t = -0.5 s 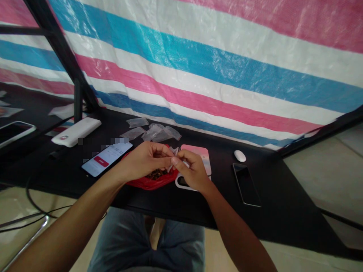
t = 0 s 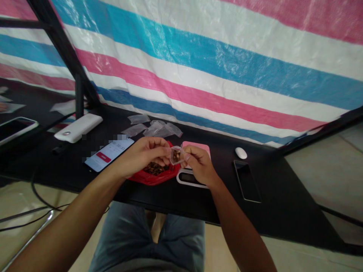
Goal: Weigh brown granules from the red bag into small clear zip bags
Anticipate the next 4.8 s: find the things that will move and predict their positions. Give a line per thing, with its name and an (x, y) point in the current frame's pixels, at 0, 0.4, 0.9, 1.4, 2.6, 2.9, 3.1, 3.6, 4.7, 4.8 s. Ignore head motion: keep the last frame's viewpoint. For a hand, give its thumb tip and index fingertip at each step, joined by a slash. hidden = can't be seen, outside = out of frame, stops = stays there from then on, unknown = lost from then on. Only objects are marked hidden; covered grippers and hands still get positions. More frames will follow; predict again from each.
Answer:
small clear zip bag: (176, 156) (176, 158) (150, 156) (151, 154) (149, 152) (149, 153) (148, 152) (149, 152) (148, 148) (151, 139)
left hand: (177, 154)/(170, 157) (184, 170)/(185, 153) (154, 161)/(152, 152) (146, 156)/(153, 150) (145, 153)/(145, 150) (145, 153)/(142, 150) (144, 151)/(143, 150) (144, 146)/(144, 152) (143, 147)/(147, 144) (153, 145)/(151, 138)
right hand: (181, 153)/(184, 165) (181, 154)/(184, 165) (181, 149)/(183, 160) (178, 153)/(182, 161) (175, 155)/(177, 162) (176, 155)/(174, 153) (172, 159)/(173, 150) (178, 153)/(174, 152) (168, 162)/(159, 160) (167, 163)/(159, 162)

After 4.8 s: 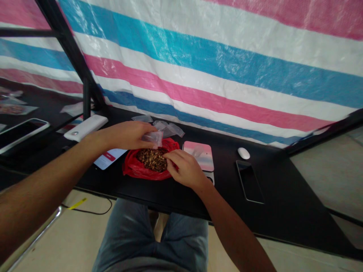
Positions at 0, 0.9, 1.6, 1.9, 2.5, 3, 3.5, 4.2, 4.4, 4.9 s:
small clear zip bag: (154, 138) (169, 133) stops
pinch of brown granules: hidden hidden hidden hidden (189, 139) (204, 144) (203, 145) (197, 151) stops
left hand: (155, 145)/(154, 137) (154, 145)/(148, 149) (146, 161)/(155, 144) (154, 159)/(157, 151) (157, 155)/(160, 154) (158, 156)/(160, 153) (158, 156)/(160, 152) (160, 166)/(167, 158) (159, 159)/(165, 161) (157, 156)/(163, 159)
right hand: (168, 162)/(161, 160) (165, 165)/(163, 152) (152, 164)/(148, 153) (154, 156)/(151, 157) (182, 141)/(176, 142) (201, 148)/(197, 151) (204, 147)/(197, 152) (207, 137)/(207, 138) (208, 139)/(208, 141) (207, 141)/(206, 145)

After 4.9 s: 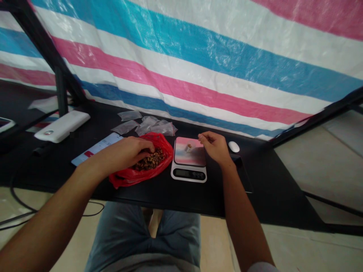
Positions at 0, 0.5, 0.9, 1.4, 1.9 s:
left hand: (148, 154)/(154, 156) (148, 155)/(153, 158) (151, 155)/(154, 157) (192, 143)/(196, 144) (193, 145)/(198, 144)

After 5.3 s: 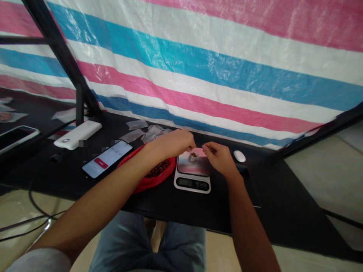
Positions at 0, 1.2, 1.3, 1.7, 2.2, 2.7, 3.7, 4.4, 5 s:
right hand: (204, 147)/(201, 150) (204, 153)/(200, 156) (204, 153)/(199, 156) (204, 152)/(201, 157) (203, 152)/(200, 158) (205, 148)/(204, 157) (204, 156)/(202, 158) (200, 153)/(198, 156) (189, 169)/(189, 172)

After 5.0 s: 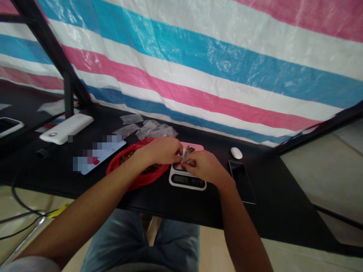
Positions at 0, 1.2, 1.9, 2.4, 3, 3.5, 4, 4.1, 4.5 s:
left hand: (179, 157)/(179, 158) (152, 160)/(153, 160) (149, 156)/(155, 159) (184, 144)/(188, 148) (192, 147)/(196, 150) (193, 145)/(197, 147) (193, 144)/(196, 144) stops
right hand: (185, 165)/(185, 169) (198, 145)/(197, 147) (197, 146)/(195, 148) (200, 143)/(198, 146) (199, 145)/(197, 148) stops

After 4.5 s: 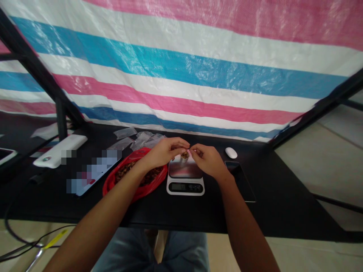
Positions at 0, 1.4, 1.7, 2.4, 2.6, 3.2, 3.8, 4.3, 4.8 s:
left hand: (187, 151)/(189, 148) (172, 158)/(175, 158) (174, 155)/(178, 154) (176, 160)/(181, 143) (176, 153)/(179, 140) (183, 152)/(183, 145) (176, 153)/(181, 147) (176, 149)/(183, 145) (185, 152)/(189, 145)

